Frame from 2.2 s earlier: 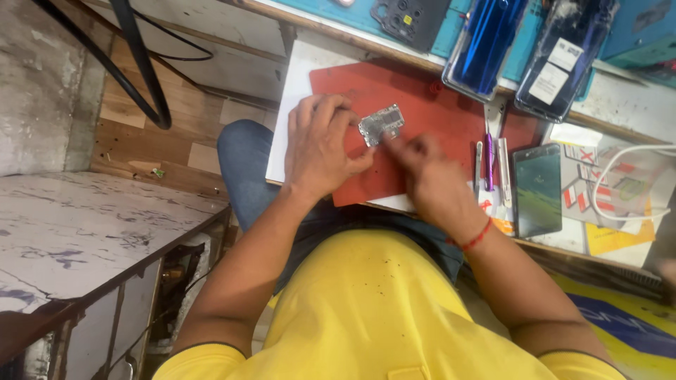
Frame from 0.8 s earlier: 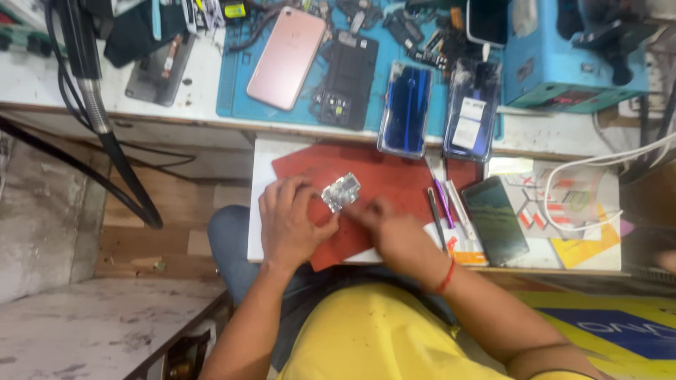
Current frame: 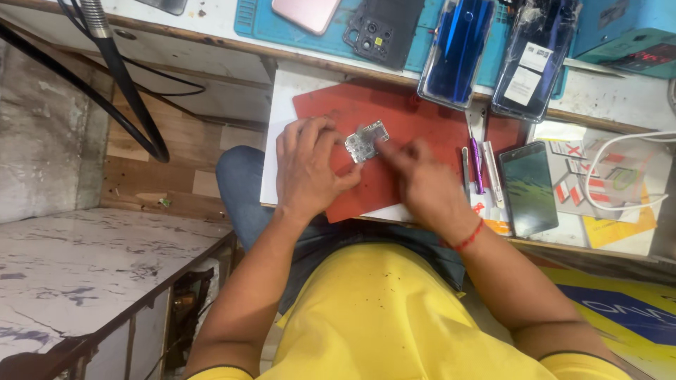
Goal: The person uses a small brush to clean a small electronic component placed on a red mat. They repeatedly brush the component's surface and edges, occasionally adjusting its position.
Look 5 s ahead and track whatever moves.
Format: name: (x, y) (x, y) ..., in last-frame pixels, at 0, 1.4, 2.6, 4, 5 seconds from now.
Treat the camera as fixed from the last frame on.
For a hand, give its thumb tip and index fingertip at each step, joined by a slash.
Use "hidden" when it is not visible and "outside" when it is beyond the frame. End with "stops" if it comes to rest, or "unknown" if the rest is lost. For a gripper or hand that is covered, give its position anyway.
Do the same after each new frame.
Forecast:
small phone circuit board: (365, 141) (364, 138) (367, 143) (362, 155) (361, 149)
right hand: (404, 178)/(380, 146) (407, 184)/(376, 161) (409, 176)/(386, 146) (403, 179)/(377, 151) (406, 186)/(382, 153)

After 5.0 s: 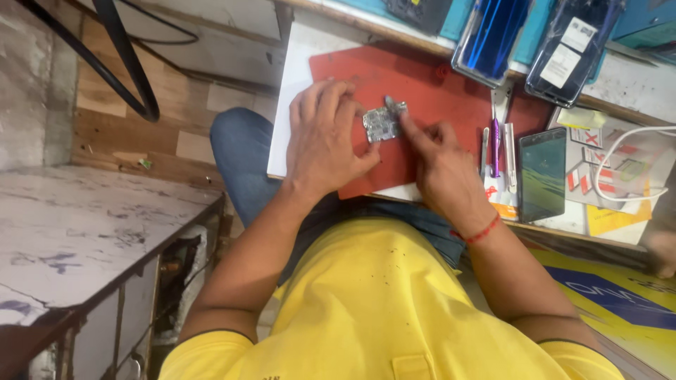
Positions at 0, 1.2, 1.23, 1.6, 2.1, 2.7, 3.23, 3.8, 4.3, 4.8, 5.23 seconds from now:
purple toothbrush: (413, 132) (420, 143) (414, 150) (409, 158) (399, 164) (415, 141) (414, 127) (410, 149) (407, 161) (412, 137) (416, 135)
right hand: (425, 165)/(404, 129) (424, 163)/(406, 128) (422, 167)/(403, 132) (423, 173)/(399, 134) (412, 176)/(389, 135) (416, 169)/(395, 132) (419, 160)/(395, 123) (421, 163)/(401, 127) (415, 167)/(397, 131) (417, 160)/(402, 123) (418, 148)/(393, 109)

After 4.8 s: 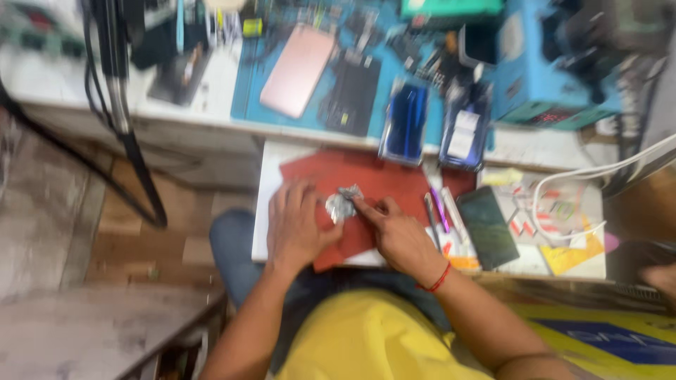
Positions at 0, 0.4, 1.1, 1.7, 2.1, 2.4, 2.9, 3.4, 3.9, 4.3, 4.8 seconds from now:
purple toothbrush: (371, 214) (370, 212) (358, 221) (362, 238) (365, 206) (357, 228) (358, 229) (360, 228) (359, 237) (360, 214) (370, 208)
right hand: (379, 232)/(360, 204) (375, 222)/(347, 196) (373, 229)/(344, 208) (364, 238)/(345, 210) (380, 228)/(357, 200) (373, 237)/(344, 209) (374, 235)/(341, 209) (373, 238)/(345, 211) (365, 243)/(342, 219) (375, 231)/(350, 203) (379, 221)/(358, 191)

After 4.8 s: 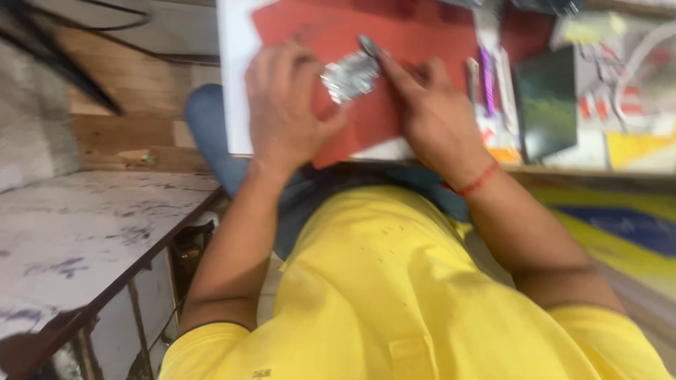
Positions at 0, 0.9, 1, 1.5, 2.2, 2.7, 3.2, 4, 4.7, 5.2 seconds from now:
small phone circuit board: (351, 77) (358, 65) (358, 65) (358, 65) (358, 65) (358, 65) (347, 75) (343, 75) (343, 73) (346, 83)
purple toothbrush: (400, 80) (370, 100) (375, 81) (353, 133) (356, 129) (348, 127) (308, 109) (306, 116) (298, 115) (302, 121)
left hand: (343, 105)/(321, 72) (341, 92)/(326, 71) (340, 104)/(330, 86) (333, 123)/(348, 136) (354, 138)/(360, 126) (344, 133)/(348, 115) (304, 125)/(309, 105) (307, 131)/(324, 110) (314, 133)/(322, 116) (309, 142)/(323, 121)
right hand: (412, 99)/(383, 51) (392, 120)/(361, 78) (386, 104)/(376, 59) (385, 115)/(389, 48) (392, 84)/(381, 81) (383, 92)/(365, 84) (364, 91)/(363, 44) (359, 93)/(353, 46) (374, 83)/(362, 43) (375, 94)/(362, 55)

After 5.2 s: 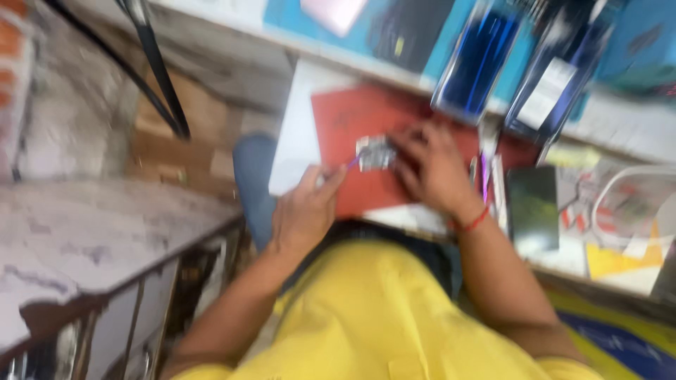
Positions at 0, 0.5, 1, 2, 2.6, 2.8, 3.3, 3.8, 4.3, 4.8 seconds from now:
purple toothbrush: (333, 174) (339, 171) (351, 182) (341, 178) (355, 182) (355, 182) (343, 175) (332, 167) (336, 179) (333, 180)

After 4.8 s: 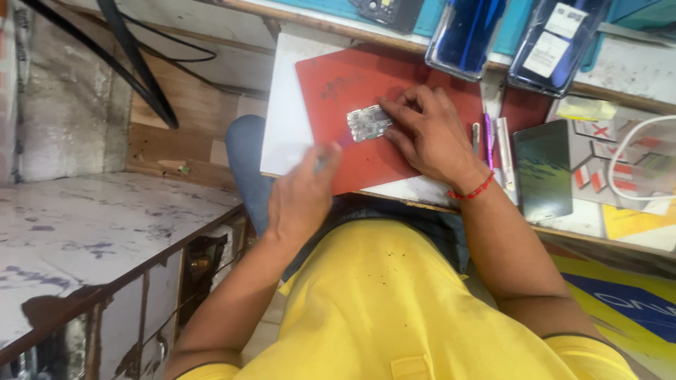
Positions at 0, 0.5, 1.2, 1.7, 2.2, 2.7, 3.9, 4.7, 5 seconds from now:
small phone circuit board: (369, 122) (364, 120) (362, 120) (362, 121) (367, 124) (362, 123) (353, 109) stops
purple toothbrush: (328, 154) (342, 155) (339, 156) (324, 145) (323, 151) (328, 158) (339, 143) (346, 159) (343, 159)
left hand: (322, 170)/(338, 146) (321, 169)/(345, 145) (325, 170)/(341, 146) (323, 177)/(342, 150) (319, 177)/(336, 150) (318, 173)/(336, 147) (316, 125)/(315, 101) (327, 126)/(331, 108) (309, 110)/(331, 113)
right hand: (391, 135)/(384, 104) (384, 131)/(379, 100) (383, 130)/(375, 97) (385, 133)/(379, 103) (385, 134)/(379, 103) (383, 134)/(377, 104) (343, 173)/(339, 171) (366, 166)/(342, 165) (361, 170)/(340, 169)

